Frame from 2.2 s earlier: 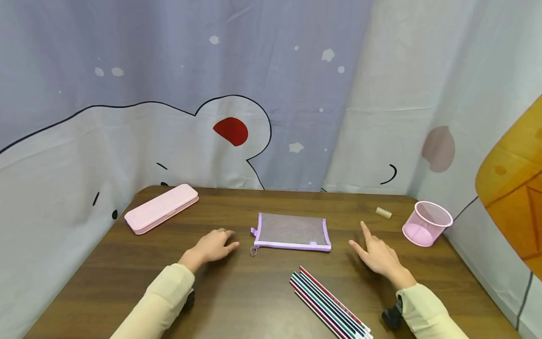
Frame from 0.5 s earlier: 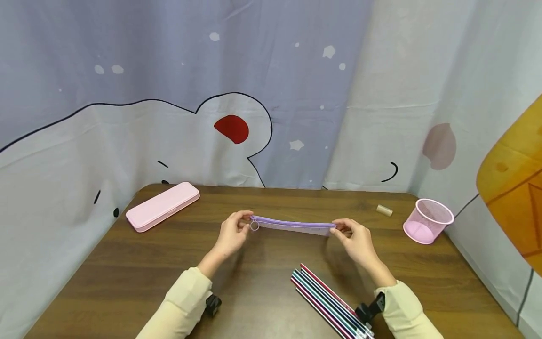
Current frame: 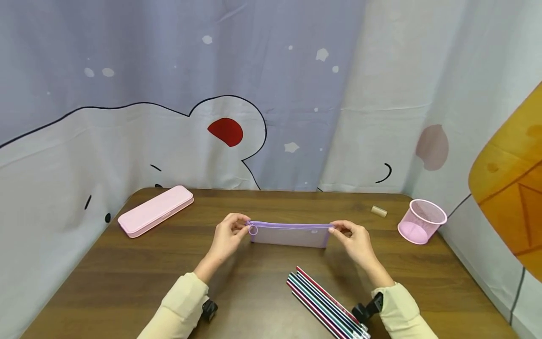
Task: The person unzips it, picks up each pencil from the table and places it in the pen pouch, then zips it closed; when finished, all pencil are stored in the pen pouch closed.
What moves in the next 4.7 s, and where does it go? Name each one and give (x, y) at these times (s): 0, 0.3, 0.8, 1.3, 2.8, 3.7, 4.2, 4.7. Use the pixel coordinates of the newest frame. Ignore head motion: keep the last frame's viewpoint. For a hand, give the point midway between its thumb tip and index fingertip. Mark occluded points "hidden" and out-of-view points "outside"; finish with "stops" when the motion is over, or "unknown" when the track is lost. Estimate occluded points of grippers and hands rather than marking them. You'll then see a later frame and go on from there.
purple mesh pen pouch: (290, 234) (290, 233) (295, 230) (300, 230) (306, 232) (287, 232) stops
left hand: (248, 223) (248, 223) (249, 223) (254, 228) (260, 228) (247, 225) stops
right hand: (326, 225) (324, 224) (269, 235) (256, 231) (267, 223) (331, 216) (329, 213) (297, 227)

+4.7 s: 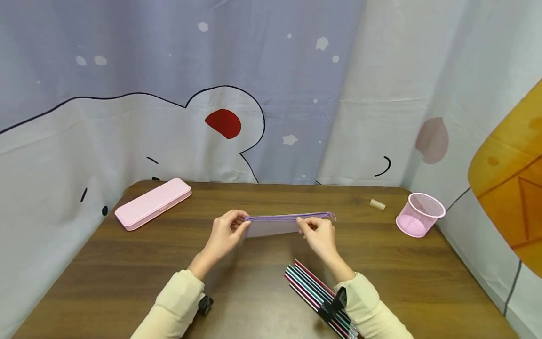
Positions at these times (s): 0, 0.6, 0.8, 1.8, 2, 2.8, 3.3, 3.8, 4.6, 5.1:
purple mesh pen pouch: (284, 224) (287, 224) (285, 227) (278, 235) (279, 235) (276, 231) stops
red pencil: (318, 282) (318, 282) (318, 282) (318, 282) (318, 282) (318, 282) (318, 282) (328, 290) (331, 273) (328, 234)
left hand: (247, 220) (260, 242) (269, 243) (278, 235) (277, 229) (271, 212) stops
right hand: (295, 221) (288, 226) (285, 232) (278, 239) (280, 238) (291, 244) (327, 287) (333, 298) (328, 272) (322, 235)

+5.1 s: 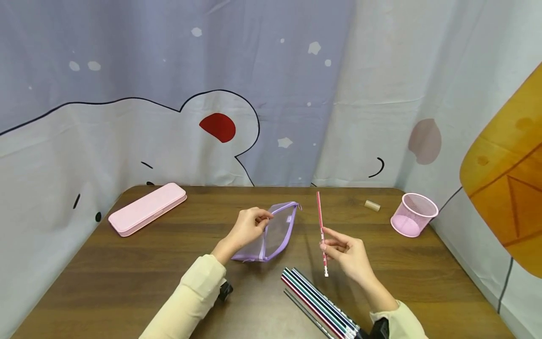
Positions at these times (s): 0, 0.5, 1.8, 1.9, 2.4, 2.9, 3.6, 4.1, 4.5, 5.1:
red pencil: (322, 234) (320, 230) (286, 240) (286, 239) hidden hidden hidden hidden hidden hidden
black striped pencil: (326, 299) (326, 299) (326, 299) (326, 299) (326, 299) (326, 299) (327, 298) (329, 292) (321, 253) (308, 244)
left hand: (267, 218) (267, 219) (279, 226) (279, 225) (276, 223) (274, 223) (270, 223) (268, 223) (267, 222) (264, 220)
right hand: (318, 237) (316, 232) (282, 235) (281, 236) (291, 252) (327, 298) (324, 298) (321, 285) (316, 249) (305, 237)

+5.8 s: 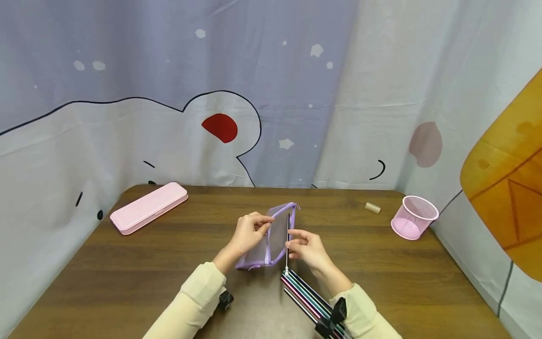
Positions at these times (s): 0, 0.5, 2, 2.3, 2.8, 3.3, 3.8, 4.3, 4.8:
blue striped pencil: hidden hidden (324, 301) (324, 301) (323, 300) (323, 293) (315, 263) (298, 246) (291, 243)
right hand: (285, 237) (283, 233) (315, 291) (326, 309) (325, 310) (321, 298) (309, 263) (294, 245) (286, 239)

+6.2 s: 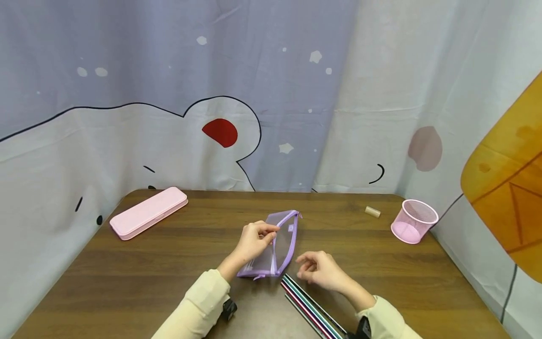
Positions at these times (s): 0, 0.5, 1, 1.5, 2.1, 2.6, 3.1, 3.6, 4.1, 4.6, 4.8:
dark striped pencil: (318, 306) (318, 306) (320, 304) (321, 290) (320, 257) (302, 255) (295, 249) hidden hidden hidden hidden
right hand: (294, 268) (315, 310) (317, 306) (314, 287) (315, 255) (297, 251) (290, 243) (284, 243) (308, 285) (318, 316) (319, 315)

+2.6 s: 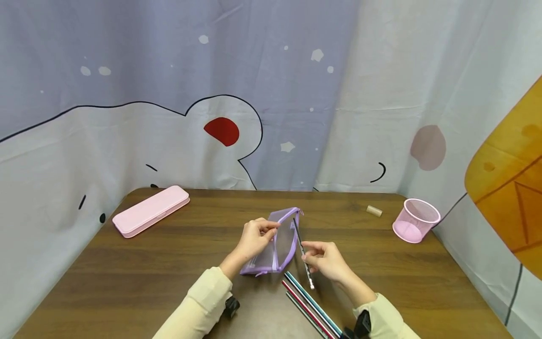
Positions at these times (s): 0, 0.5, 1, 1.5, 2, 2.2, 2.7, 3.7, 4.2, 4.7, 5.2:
teal pencil: (318, 304) (318, 304) (318, 304) (318, 304) (318, 304) (318, 304) (321, 302) (321, 299) (327, 279) (321, 251) (307, 251)
right hand: (298, 249) (291, 241) (285, 241) (309, 283) (319, 314) (320, 314) (323, 310) (322, 303) (323, 278) (317, 250) (303, 250)

